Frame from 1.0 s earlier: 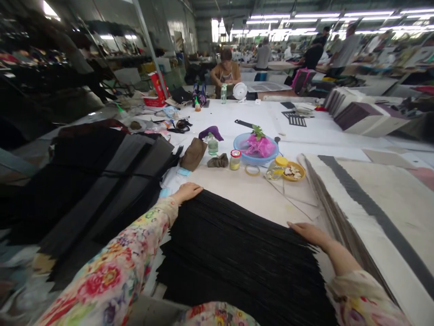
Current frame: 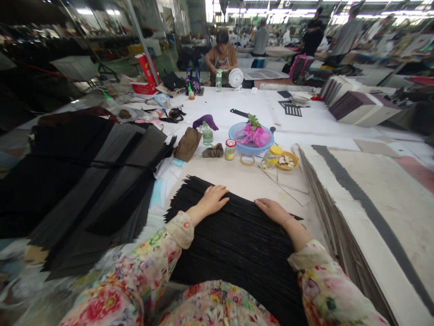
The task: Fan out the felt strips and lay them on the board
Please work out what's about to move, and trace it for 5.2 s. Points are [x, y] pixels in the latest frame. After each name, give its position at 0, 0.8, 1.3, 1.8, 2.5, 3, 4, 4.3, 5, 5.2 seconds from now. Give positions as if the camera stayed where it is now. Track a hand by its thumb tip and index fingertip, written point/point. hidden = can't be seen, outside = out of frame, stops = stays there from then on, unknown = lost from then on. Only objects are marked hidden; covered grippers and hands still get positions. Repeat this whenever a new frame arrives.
left hand: [227, 198]/[228, 192] [228, 209]/[231, 199] [228, 209]/[232, 199] [228, 209]/[231, 199] [229, 209]/[231, 199] [229, 209]/[231, 199] [228, 212]/[233, 207] stops
right hand: [256, 202]/[253, 204] [243, 202]/[242, 202] [243, 203]/[242, 203] [243, 203]/[242, 203] [242, 204]/[243, 204] [241, 205]/[242, 205] [241, 208]/[243, 205] [241, 209]/[242, 204] [242, 212]/[245, 207] [243, 212]/[245, 207]

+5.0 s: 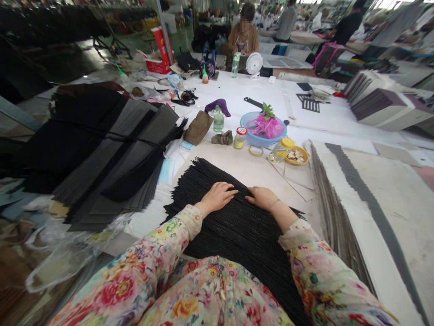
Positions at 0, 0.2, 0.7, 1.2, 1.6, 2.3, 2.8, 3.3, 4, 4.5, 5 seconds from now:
left hand: [233, 197]/[238, 193] [233, 198]/[238, 193] [234, 199]/[238, 195] [234, 202]/[239, 197] [234, 204]/[240, 199] [236, 206]/[241, 198] [236, 213]/[241, 206] [236, 214]/[241, 208] unknown
right hand: [246, 197]/[248, 194] [246, 197]/[248, 193] [245, 199]/[248, 194] [245, 200]/[248, 194] [245, 200]/[247, 193] [247, 204]/[248, 189] [248, 207]/[247, 191] [248, 208]/[246, 198] [248, 211]/[248, 211] [248, 212]/[247, 213] [248, 214]/[246, 214]

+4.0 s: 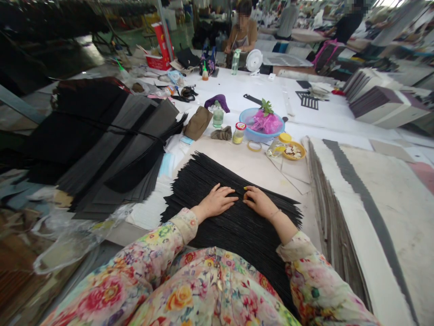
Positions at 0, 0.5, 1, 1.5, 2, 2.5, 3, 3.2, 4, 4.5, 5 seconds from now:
right hand: [245, 201]/[245, 201] [245, 202]/[244, 203] [245, 203]/[243, 204] [244, 205]/[243, 206] [244, 207]/[243, 206] [245, 208]/[244, 208] [245, 210]/[244, 211] [245, 211]/[244, 210] [245, 212]/[243, 211] [243, 214]/[243, 211] [243, 216]/[242, 211]

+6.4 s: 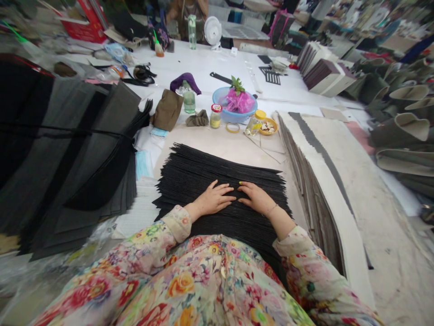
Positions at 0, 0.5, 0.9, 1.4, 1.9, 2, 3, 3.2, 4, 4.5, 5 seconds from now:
right hand: [241, 200]/[238, 191] [241, 201]/[237, 190] [242, 200]/[238, 190] [242, 203]/[238, 190] [243, 206]/[238, 191] [243, 207]/[238, 191] [243, 208]/[239, 193] [243, 208]/[239, 193] [243, 211]/[241, 196] stops

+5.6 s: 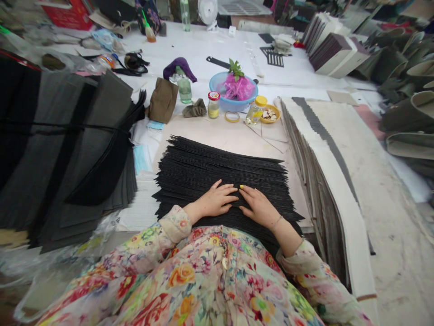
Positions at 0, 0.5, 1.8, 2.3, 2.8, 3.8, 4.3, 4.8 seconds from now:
left hand: [230, 206]/[238, 200] [231, 209]/[238, 201] [233, 210]/[238, 201] [233, 215]/[239, 200] [233, 219]/[239, 201] unknown
right hand: [242, 207]/[238, 191] [242, 209]/[238, 194] [243, 215]/[239, 197] [244, 216]/[239, 197] [244, 215]/[239, 198] [244, 224]/[240, 198] [245, 220]/[240, 199] [245, 226]/[239, 203]

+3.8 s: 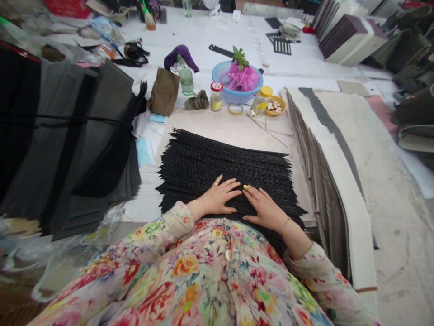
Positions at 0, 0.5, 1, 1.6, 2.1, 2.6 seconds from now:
right hand: [246, 216]/[242, 191] [247, 213]/[243, 192] [247, 219]/[242, 196] [249, 212]/[242, 194] [255, 223]/[247, 206] [247, 210]/[241, 197]

